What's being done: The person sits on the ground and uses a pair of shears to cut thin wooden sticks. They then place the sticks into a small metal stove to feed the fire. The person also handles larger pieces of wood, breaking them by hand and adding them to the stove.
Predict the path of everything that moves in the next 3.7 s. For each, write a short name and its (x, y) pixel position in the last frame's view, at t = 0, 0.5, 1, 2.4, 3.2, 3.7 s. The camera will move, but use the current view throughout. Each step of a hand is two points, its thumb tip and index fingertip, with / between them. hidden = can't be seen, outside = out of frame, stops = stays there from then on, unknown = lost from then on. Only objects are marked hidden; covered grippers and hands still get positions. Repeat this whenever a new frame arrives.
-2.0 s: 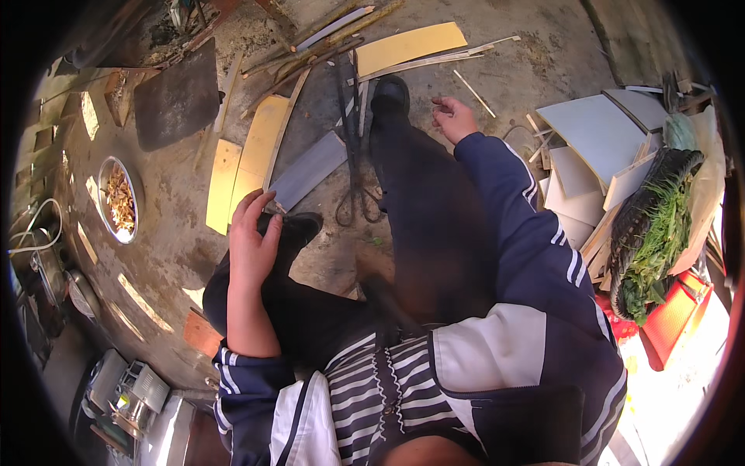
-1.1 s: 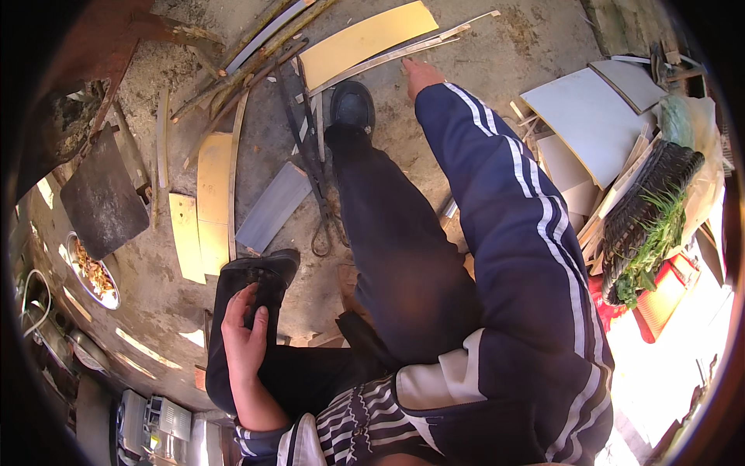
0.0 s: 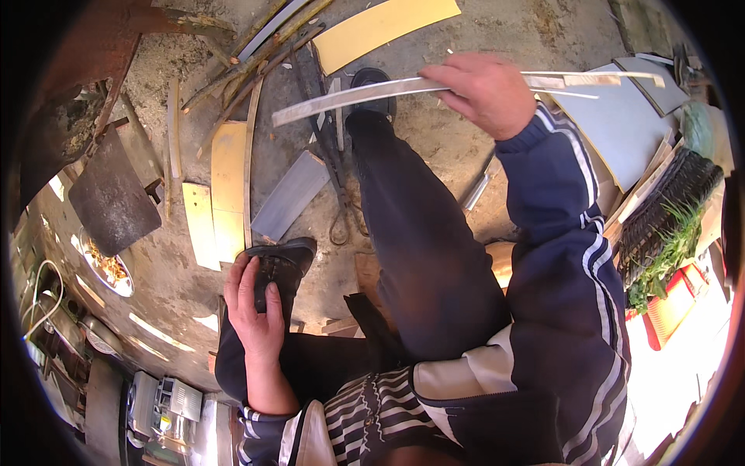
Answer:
long thin pale wood strips: (448, 84) (343, 384) (407, 404) (288, 395) (218, 355) (224, 359)
left hand: (270, 286)/(254, 259) (289, 320)/(269, 309) (302, 355)/(288, 343) (268, 339)/(258, 323) (253, 327)/(260, 307) (256, 333)/(270, 300)
right hand: (447, 93)/(429, 72) (372, 312)/(317, 323) unknown

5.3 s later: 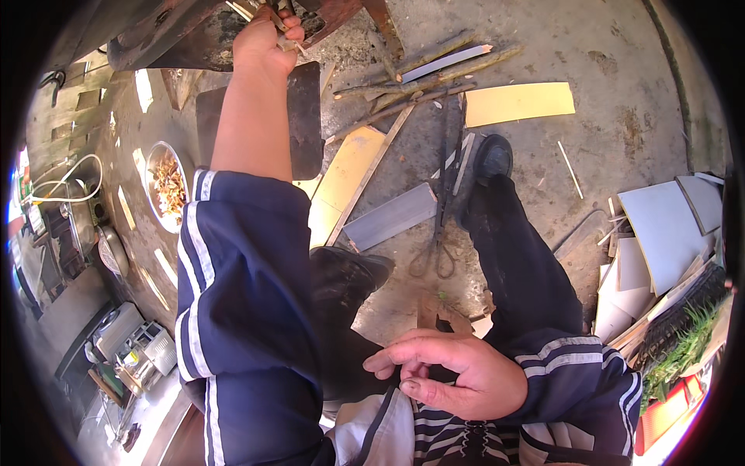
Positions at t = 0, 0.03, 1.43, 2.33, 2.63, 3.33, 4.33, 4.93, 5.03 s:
left hand: (259, 11)/(266, 12) (262, 7)/(268, 7) (229, 45)/(255, 33) (414, 310)/(407, 290) (435, 324)/(424, 311) (426, 354)/(416, 343) (422, 352)/(423, 337) (419, 346)/(420, 334) (421, 345)/(422, 332)
right hand: (407, 386)/(372, 361) (409, 385)/(374, 359) (388, 369)/(365, 353) (415, 267)/(416, 248) (429, 252)/(428, 235) (453, 213)/(449, 204) (434, 244)/(459, 235) (416, 253)/(439, 246) (416, 253)/(439, 246)

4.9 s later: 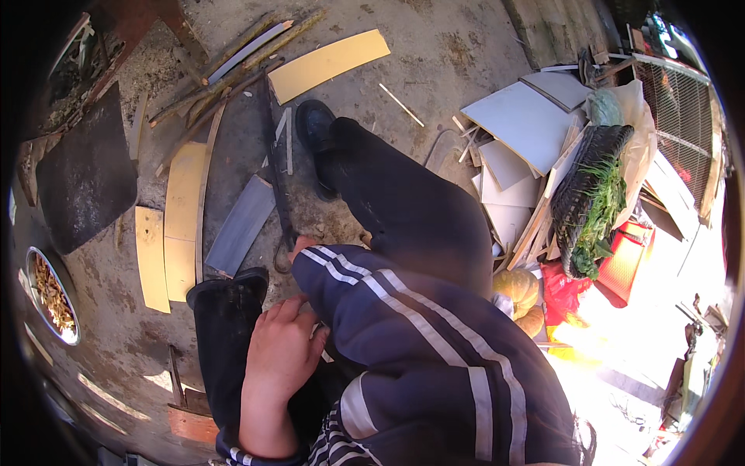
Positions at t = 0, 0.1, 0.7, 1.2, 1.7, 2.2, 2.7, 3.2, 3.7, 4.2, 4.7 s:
long black scissor-style iron tongs: (277, 175) (279, 175) (278, 172) (264, 174) (228, 172) (217, 164) stops
short flat wood strip: (289, 140) (289, 140) (289, 140) (289, 140) (289, 140) (289, 140) (272, 109) (416, 72) (391, 97) (429, 108) (399, 113)
left hand: (320, 333)/(314, 320) (321, 330)/(314, 318) (324, 325)/(319, 302) (320, 326)/(314, 297) (317, 328)/(309, 296) (316, 330)/(308, 291) (313, 330)/(305, 288) (300, 307)/(293, 271) (257, 287)/(254, 263) (250, 278)/(246, 260) (241, 274)/(241, 259)
right hand: (283, 253)/(302, 235) (283, 253)/(302, 235) (277, 256)/(296, 235) (253, 247)/(261, 227) (214, 238)/(225, 217) (282, 145)/(296, 134) (278, 129)/(281, 118) (411, 86)/(412, 80) (392, 118)/(395, 110) (423, 118)/(425, 111) (402, 122)/(402, 115)

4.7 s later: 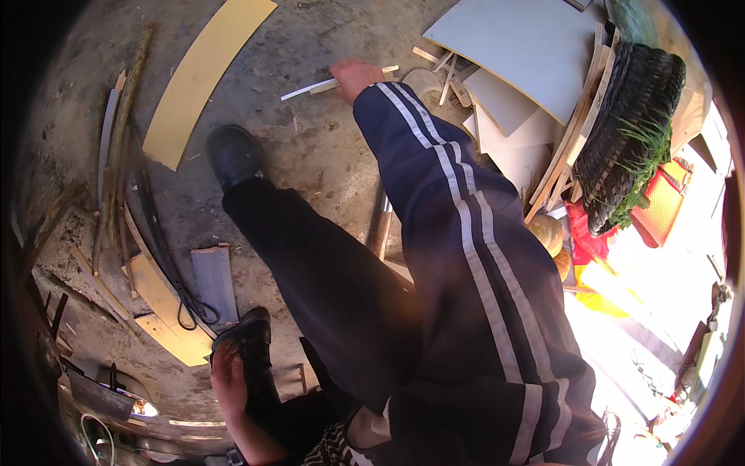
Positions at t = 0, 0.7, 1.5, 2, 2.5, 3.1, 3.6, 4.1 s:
thin white stick: (333, 83) (402, 33) (263, 17) outside outside outside outside outside
short flat wood strip: (324, 87) (289, 97) (170, 151) hidden outside outside outside outside
short pale wood strip: hidden hidden (186, 32) hidden outside outside outside outside
left hand: (236, 358)/(229, 341) (236, 364)/(230, 354) (235, 367)/(223, 351) (244, 435)/(220, 414) (217, 450)/(200, 441) (213, 457)/(191, 448) (209, 455)/(182, 444) (213, 460)/(178, 452)
right hand: (341, 83)/(338, 73) (417, 58)/(415, 47) outside (123, 427)/(113, 407) (190, 463)/(164, 453) (188, 457)/(162, 451) (196, 454)/(178, 437) (155, 435)/(142, 423)

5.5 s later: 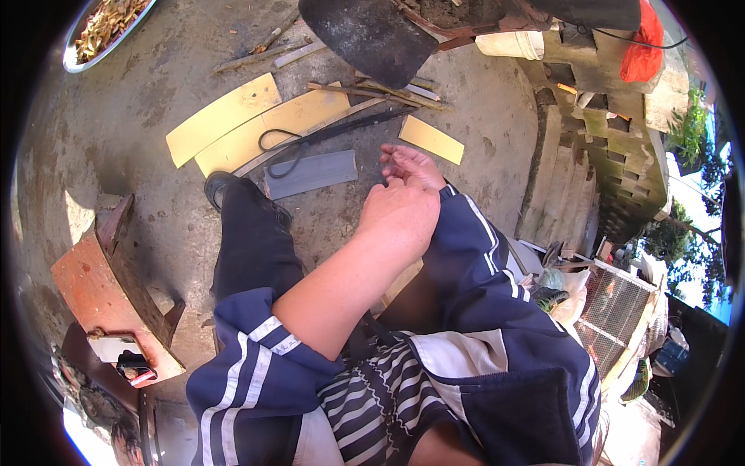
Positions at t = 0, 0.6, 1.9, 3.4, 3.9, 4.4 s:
long black scissor-style iron tongs: (329, 132) (329, 132) (329, 132) (427, 165) (428, 120) (380, 60)
left hand: (419, 221)/(414, 200) (400, 236)/(402, 229) (406, 242)/(391, 241) (420, 242)/(417, 229) (416, 236)/(417, 219) (404, 229)/(404, 216)
right hand: (398, 153)/(388, 148) (364, 144)/(362, 140) (415, 167)/(414, 158) (424, 219)/(429, 217) (448, 193)/(451, 192) (377, 91)/(382, 97)

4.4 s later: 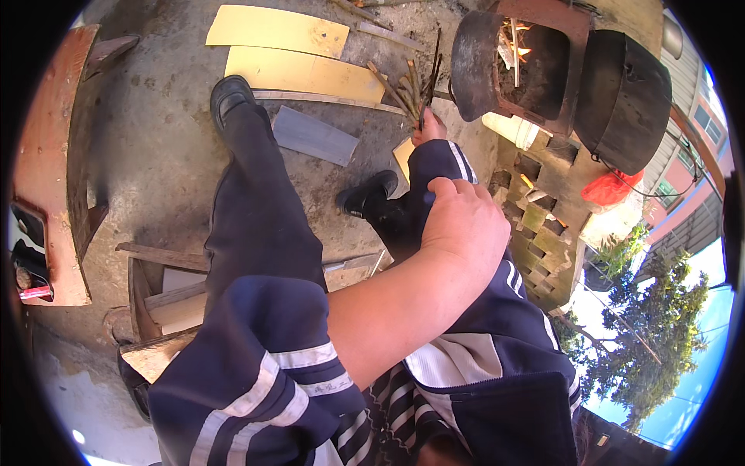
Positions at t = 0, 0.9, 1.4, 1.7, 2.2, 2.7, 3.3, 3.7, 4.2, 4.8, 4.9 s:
long black scissor-style iron tongs: (433, 82) (441, 91) (443, 99) (436, 123) (436, 98) (447, 103) (442, 107) (438, 96) (448, 111) (450, 65) (448, 57)
left hand: (469, 229)/(467, 218) (478, 234)/(474, 221) (478, 234)/(475, 219) (482, 235)/(478, 217) (476, 232)/(473, 222) (479, 234)/(474, 225) (482, 238)/(479, 222) (481, 231)/(476, 223) (491, 256)/(488, 240) (470, 307)/(471, 275) (468, 295)/(470, 262)
right hand: (423, 105)/(419, 112) (424, 134)/(429, 120) (433, 141)/(429, 138) (426, 158)/(426, 159) (430, 126)/(430, 126) (435, 146)/(443, 135) (436, 145)/(435, 147) (432, 124)/(433, 128) (446, 149)/(443, 153) (424, 108)/(433, 104) (426, 95)/(437, 91)

